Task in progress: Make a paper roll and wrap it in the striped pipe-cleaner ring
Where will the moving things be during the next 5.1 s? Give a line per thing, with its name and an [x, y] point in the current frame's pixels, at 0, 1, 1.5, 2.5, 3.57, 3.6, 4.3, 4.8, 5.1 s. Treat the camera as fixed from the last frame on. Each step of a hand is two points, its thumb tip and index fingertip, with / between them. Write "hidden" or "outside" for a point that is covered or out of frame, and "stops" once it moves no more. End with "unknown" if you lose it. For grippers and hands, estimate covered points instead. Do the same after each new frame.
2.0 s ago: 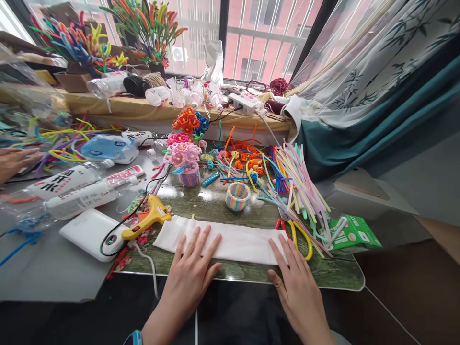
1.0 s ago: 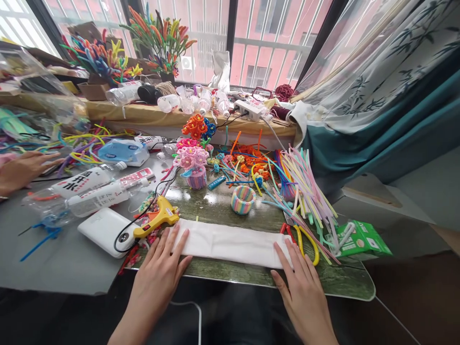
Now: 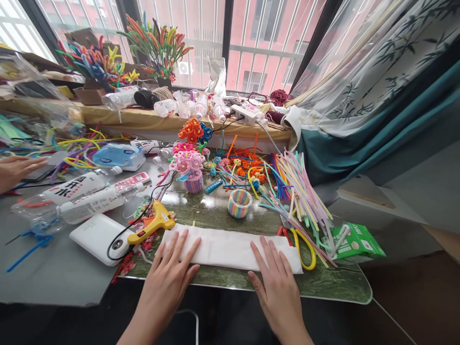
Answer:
folded white paper strip: [229, 249] [229, 249] [229, 249] [227, 245] [256, 258] [254, 257] [252, 264] [251, 267] [253, 263]
left hand: [197, 265]/[202, 240] [201, 263]/[207, 239] [203, 263]/[210, 240] [180, 246]/[200, 231] [197, 265]/[219, 251] [197, 265]/[219, 252] [199, 270]/[219, 255] [204, 272]/[213, 247] [239, 300]/[251, 270]
right hand: [248, 271]/[251, 243] [246, 271]/[247, 245] [247, 272]/[248, 246] [257, 263]/[253, 240] [295, 267]/[318, 264] [297, 269]/[315, 263] [303, 258]/[299, 251] [290, 263]/[296, 252] [299, 264]/[304, 256]

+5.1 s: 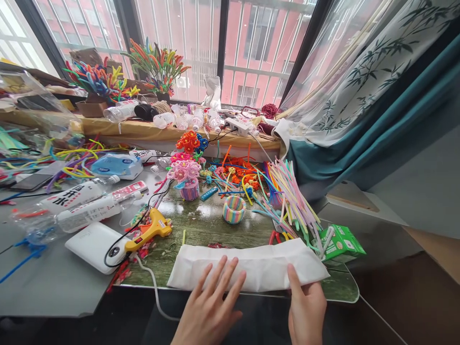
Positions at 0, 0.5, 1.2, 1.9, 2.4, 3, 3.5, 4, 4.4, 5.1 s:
folded white paper strip: [247, 267] [247, 263] [247, 261] [246, 261] [247, 259] [236, 268] [236, 270] [235, 265] [231, 261] [225, 260]
left hand: [234, 306]/[245, 273] [227, 289]/[244, 266] [230, 301]/[244, 263] [209, 284]/[213, 251] [206, 283]/[211, 251] [192, 268]/[207, 257] [204, 266]/[214, 256] [209, 245]/[215, 236] [179, 249]/[185, 243] [177, 271]/[186, 248]
right hand: [290, 266]/[296, 259] [275, 268]/[293, 257] [270, 262]/[287, 259] [251, 285]/[253, 256] [268, 285]/[270, 256] [225, 288]/[225, 261] [223, 278]/[222, 260] [227, 272]/[217, 268] [247, 277]/[233, 263] [270, 280]/[246, 261]

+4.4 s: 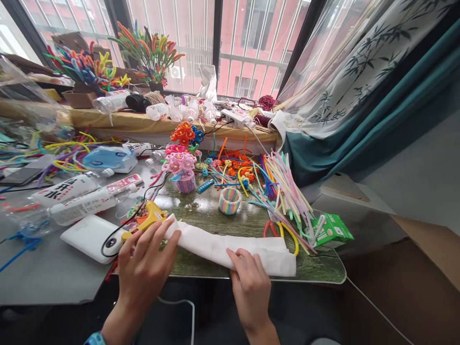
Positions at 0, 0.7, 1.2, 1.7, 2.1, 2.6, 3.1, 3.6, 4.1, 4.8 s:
folded white paper strip: [226, 249] [221, 248] [223, 248] [222, 248] [220, 249] [216, 250] [213, 247] [213, 244] [210, 244] [208, 255]
left hand: [175, 239]/[180, 233] [174, 260]/[182, 239] [168, 261]/[178, 237] [167, 260]/[176, 235] [170, 260]/[175, 235] [175, 250]/[169, 234] [183, 249]/[165, 231] [191, 247]/[167, 223] [190, 244]/[161, 223] [185, 254]/[157, 234]
right hand: [241, 264]/[228, 251] [263, 266]/[241, 249] [264, 268]/[244, 253] [264, 270]/[245, 254] [272, 270]/[252, 252] [264, 271]/[248, 254] [218, 282]/[224, 250] [209, 280]/[213, 251] [211, 279]/[213, 251] [235, 290]/[228, 292]

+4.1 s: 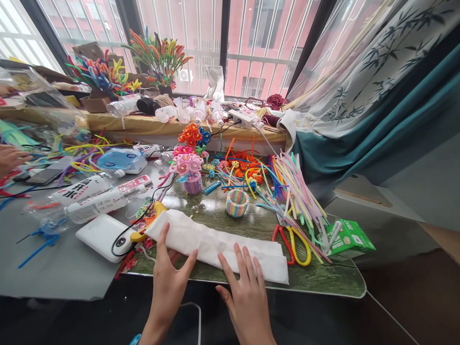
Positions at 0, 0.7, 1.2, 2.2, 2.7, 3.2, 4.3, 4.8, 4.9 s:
folded white paper strip: [216, 247] [214, 258] [214, 273] [215, 234] [234, 257] [235, 246] stops
yellow hot glue gun: [153, 218] [153, 218] [153, 218] [153, 218] [153, 218] [158, 217] [201, 219] [192, 208] [193, 210]
left hand: [196, 246]/[168, 224] [191, 256]/[165, 234] [185, 272]/[157, 244] [184, 231]/[151, 213] [188, 248]/[165, 227] [155, 229]/[150, 219] [205, 231]/[202, 238] [198, 219]/[188, 236] [198, 221]/[186, 237]
right hand: [217, 283]/[220, 255] [242, 296]/[235, 298] [247, 287]/[242, 305] [262, 234]/[265, 226] [282, 255]/[297, 247] [236, 278]/[228, 260] [214, 262]/[209, 243] [195, 244]/[199, 230] [186, 241]/[193, 224]

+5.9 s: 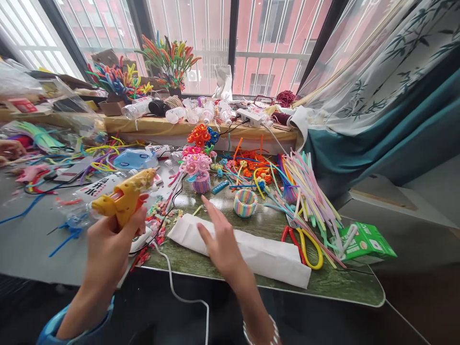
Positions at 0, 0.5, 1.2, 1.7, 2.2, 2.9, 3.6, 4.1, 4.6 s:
yellow hot glue gun: [124, 196] [254, 240] [282, 250] [284, 251] [273, 247] [253, 242] [237, 239] [214, 235] [193, 231]
left hand: [149, 210]/[140, 222] [251, 256]/[243, 266] [282, 262]/[278, 264] [284, 264]/[278, 267] [270, 260]/[264, 265] [252, 253]/[245, 259] [235, 250]/[228, 258] [211, 247]/[201, 256] unknown
right hand: [199, 227]/[201, 201] [262, 278]/[263, 256] [282, 287]/[279, 266] [283, 287]/[281, 266] [283, 287]/[281, 265] [285, 287]/[276, 261] [284, 287]/[273, 261] stops

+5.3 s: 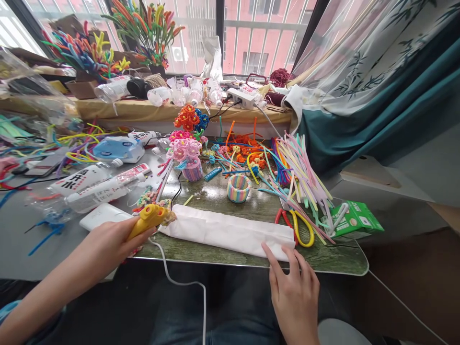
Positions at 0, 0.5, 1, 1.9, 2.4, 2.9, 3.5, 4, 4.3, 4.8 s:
folded white paper strip: [226, 233] [226, 233] [226, 233] [226, 233] [231, 236] [228, 239] [234, 245] stops
yellow hot glue gun: [151, 217] [138, 216] [140, 213] [154, 215] stops
left hand: [151, 232]/[134, 245] [133, 227]/[128, 225] [119, 222]/[130, 206] [184, 201]/[191, 200] [210, 242]/[210, 236] [187, 258]/[195, 246] [181, 259]/[186, 247] [164, 256]/[186, 243] [171, 252]/[190, 241] [173, 246]/[190, 242]
right hand: [277, 268]/[266, 246] [276, 268]/[265, 247] [282, 271]/[266, 249] [286, 233]/[282, 225] [266, 257]/[261, 247] [297, 277]/[282, 264] [308, 280]/[294, 266] [311, 277]/[295, 267] [312, 274]/[296, 265] [310, 270]/[295, 265]

